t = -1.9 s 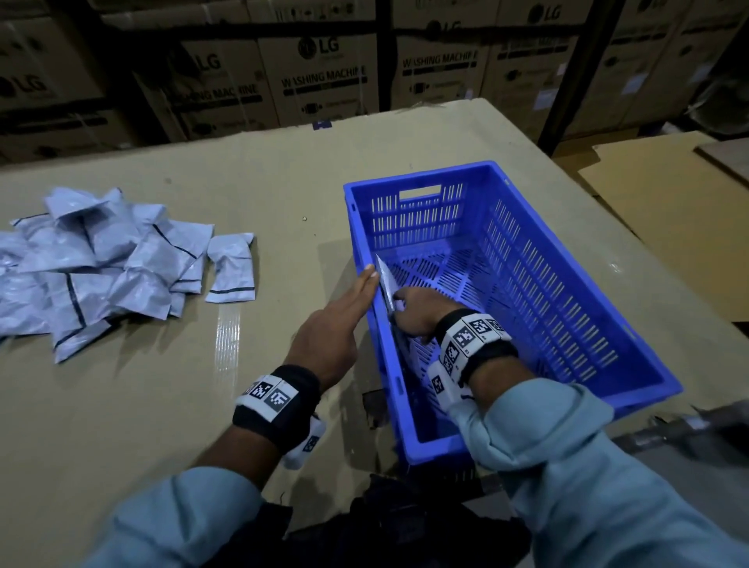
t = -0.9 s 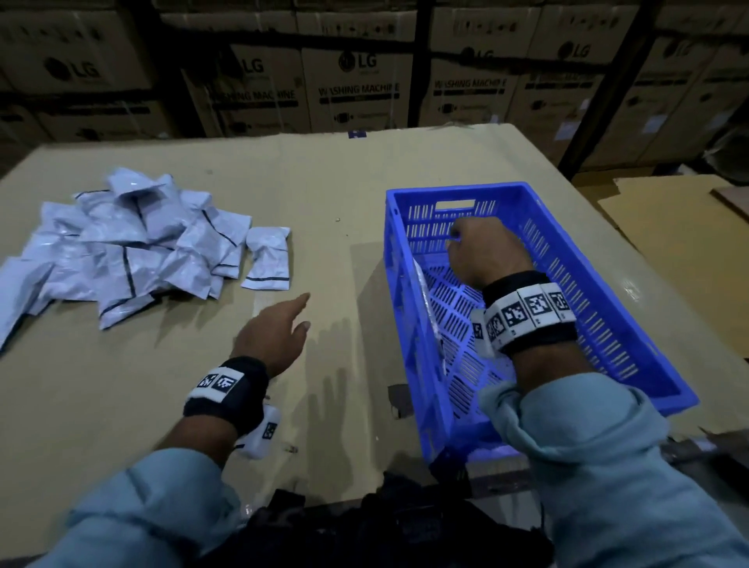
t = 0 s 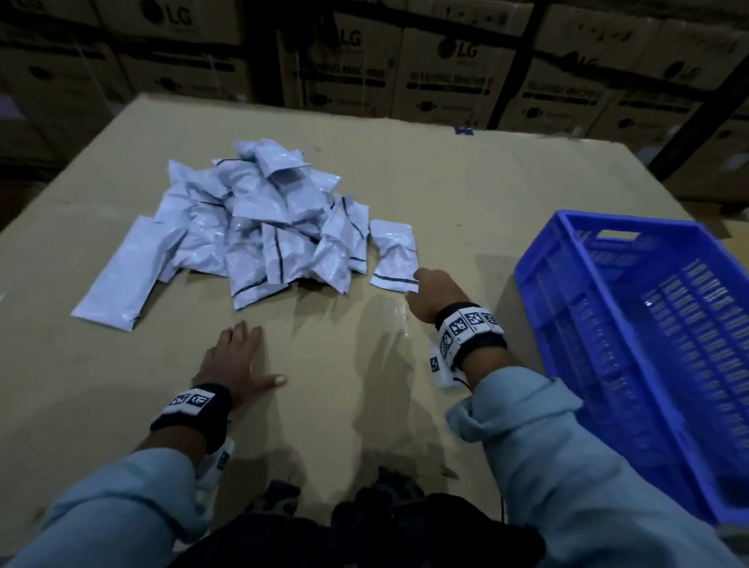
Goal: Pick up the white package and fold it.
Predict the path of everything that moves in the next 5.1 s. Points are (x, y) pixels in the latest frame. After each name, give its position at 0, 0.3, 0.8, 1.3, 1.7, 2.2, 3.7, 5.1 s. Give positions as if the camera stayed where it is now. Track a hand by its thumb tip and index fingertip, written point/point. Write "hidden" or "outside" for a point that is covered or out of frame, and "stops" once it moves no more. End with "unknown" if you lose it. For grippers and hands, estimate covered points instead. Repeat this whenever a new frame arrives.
white plastic package: (394, 255) (394, 252) (395, 271) (381, 328) (345, 406) (344, 436) (347, 454) (348, 454)
left hand: (285, 378)/(256, 328) (283, 375)/(256, 328) (279, 373)/(256, 326) (278, 387)/(258, 350) (278, 440)/(255, 395) (273, 499)/(288, 444) (301, 482)/(324, 426) (323, 467)/(331, 424)
right hand: (409, 292)/(417, 284) (390, 301)/(392, 266) (379, 313)/(388, 301) (368, 397)/(375, 386) (375, 475)/(357, 461) (381, 525)/(367, 501) (359, 477)/(365, 434) (352, 479)/(357, 434)

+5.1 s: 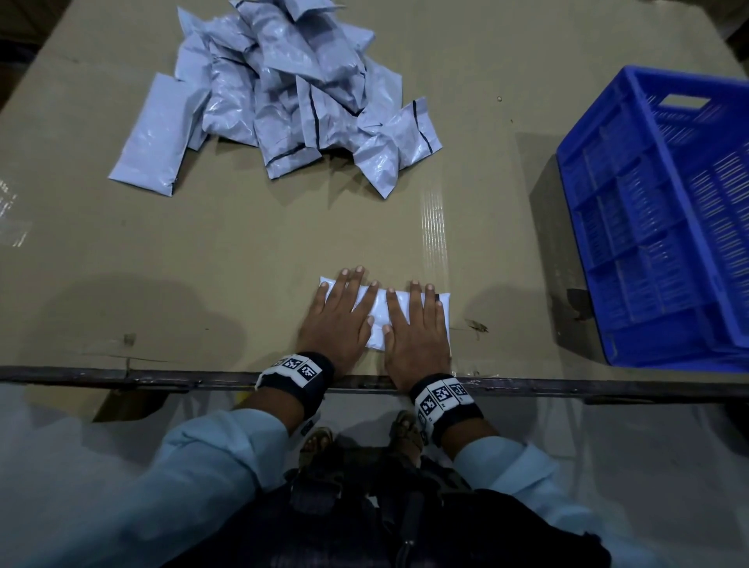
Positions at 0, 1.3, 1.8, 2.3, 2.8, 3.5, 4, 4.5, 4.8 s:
right hand: (391, 328)/(395, 292) (392, 327)/(395, 292) (391, 328)/(395, 292) (395, 336)/(391, 295) (392, 335)/(393, 298) (388, 332)/(409, 297) (360, 356)/(415, 304) (376, 326)/(413, 313) (386, 316)/(405, 287)

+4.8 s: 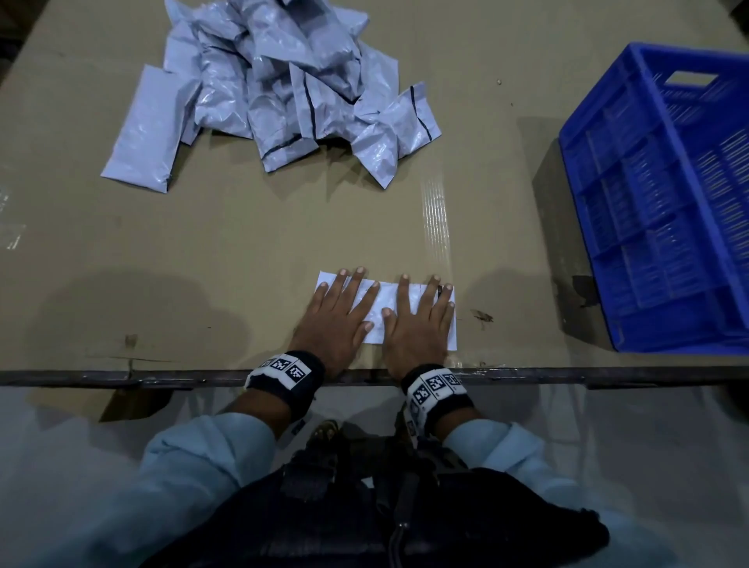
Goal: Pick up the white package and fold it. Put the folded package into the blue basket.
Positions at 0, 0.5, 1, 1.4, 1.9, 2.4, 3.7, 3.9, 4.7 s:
white plastic package: (386, 310) (381, 310) (385, 313) (379, 313) (411, 310) (682, 178) (677, 213) stops
left hand: (366, 320)/(369, 284) (354, 316)/(335, 279) (357, 320)/(356, 282) (350, 314)/(330, 269) (373, 290)/(366, 273) (566, 130)/(552, 75) (638, 207)/(702, 174) (635, 208)/(701, 174) (625, 203)/(667, 173)
right hand: (389, 308)/(408, 279) (401, 311)/(431, 284) (400, 325)/(405, 289) (396, 318)/(419, 291) (449, 317)/(462, 315) (709, 198)/(743, 228) (666, 193)/(649, 205) (649, 207)/(649, 220) (707, 168)/(698, 179)

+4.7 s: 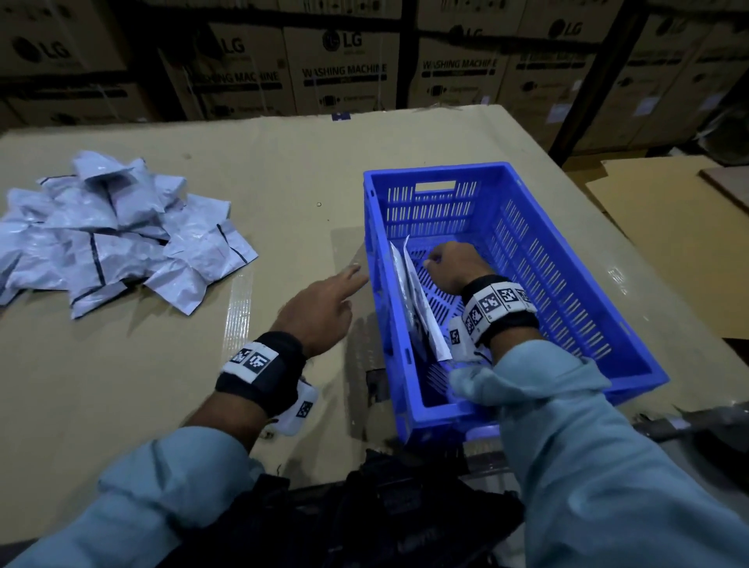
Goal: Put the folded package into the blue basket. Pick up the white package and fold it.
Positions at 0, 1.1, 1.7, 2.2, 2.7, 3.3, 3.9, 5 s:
white plastic package: (201, 265) (201, 265) (200, 261) (211, 276) (188, 349) (172, 434) (169, 443) (179, 443)
left hand: (342, 306)/(371, 274) (84, 380)/(60, 340) (81, 375)/(57, 341) (81, 376)/(56, 340) (74, 388)/(68, 357) (109, 453)/(124, 425) (118, 469)/(136, 426) (114, 474)/(128, 430)
right hand: (428, 260)/(436, 268) (150, 293)/(164, 317) (115, 296)/(172, 242) (141, 327)/(164, 305) (158, 403)/(166, 338) (172, 477)/(156, 410) (129, 479)/(151, 427) (147, 480)/(162, 432)

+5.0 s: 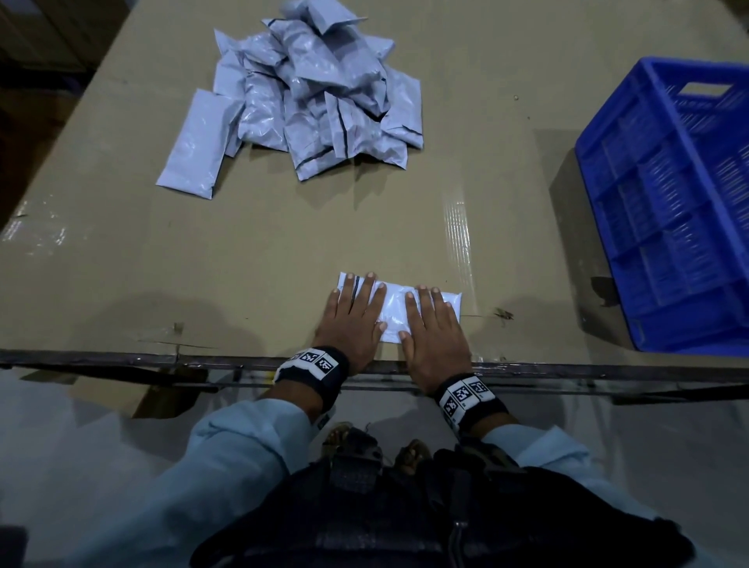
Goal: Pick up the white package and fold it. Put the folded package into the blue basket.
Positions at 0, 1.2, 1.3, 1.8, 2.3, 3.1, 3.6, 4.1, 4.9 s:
white plastic package: (398, 310) (398, 311) (399, 311) (397, 312) (397, 313) (399, 314) (402, 305) (469, 238) outside
left hand: (380, 322)/(375, 289) (380, 323)/(376, 288) (380, 324)/(376, 289) (373, 327)/(385, 294) (374, 327)/(368, 292) (369, 327)/(375, 292) (376, 308)/(358, 258) (410, 266)/(393, 221) (511, 269)/(469, 228)
right hand: (406, 332)/(414, 296) (407, 333)/(414, 296) (407, 333)/(414, 296) (405, 337)/(404, 299) (408, 332)/(429, 296) (415, 336)/(428, 303) (421, 333)/(442, 304) (489, 282)/(509, 282) outside

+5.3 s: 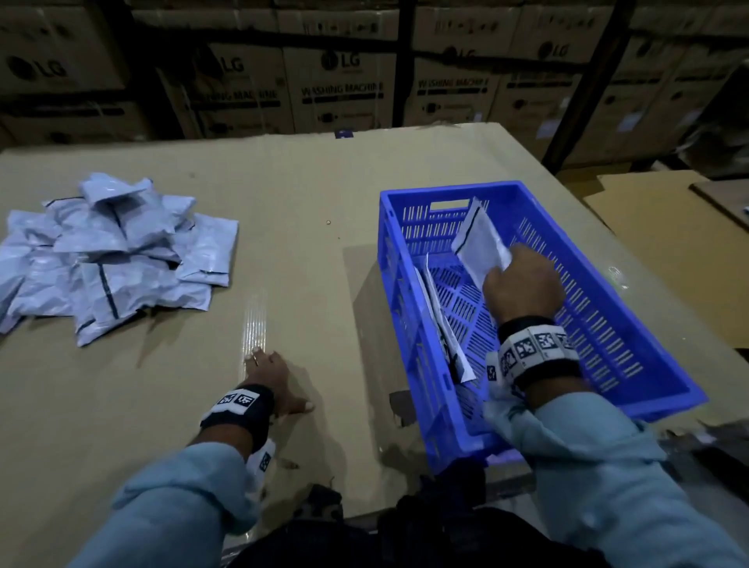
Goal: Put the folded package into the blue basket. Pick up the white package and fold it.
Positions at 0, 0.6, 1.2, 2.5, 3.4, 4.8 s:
white plastic package: (482, 248) (455, 329) (457, 330) hidden hidden hidden
white plastic package: (136, 289) (136, 289) (136, 289) (136, 289) (110, 278) (163, 449)
left hand: (314, 400)/(266, 349) (313, 401)/(264, 349) (313, 402)/(264, 351) (75, 414)/(80, 365) (42, 422)/(49, 376) (57, 495)/(98, 452)
right hand: (501, 267)/(511, 266) (453, 336)/(449, 313) (456, 302)/(460, 314) (142, 319)/(157, 312) (99, 299)/(110, 288) (196, 461)/(208, 440)

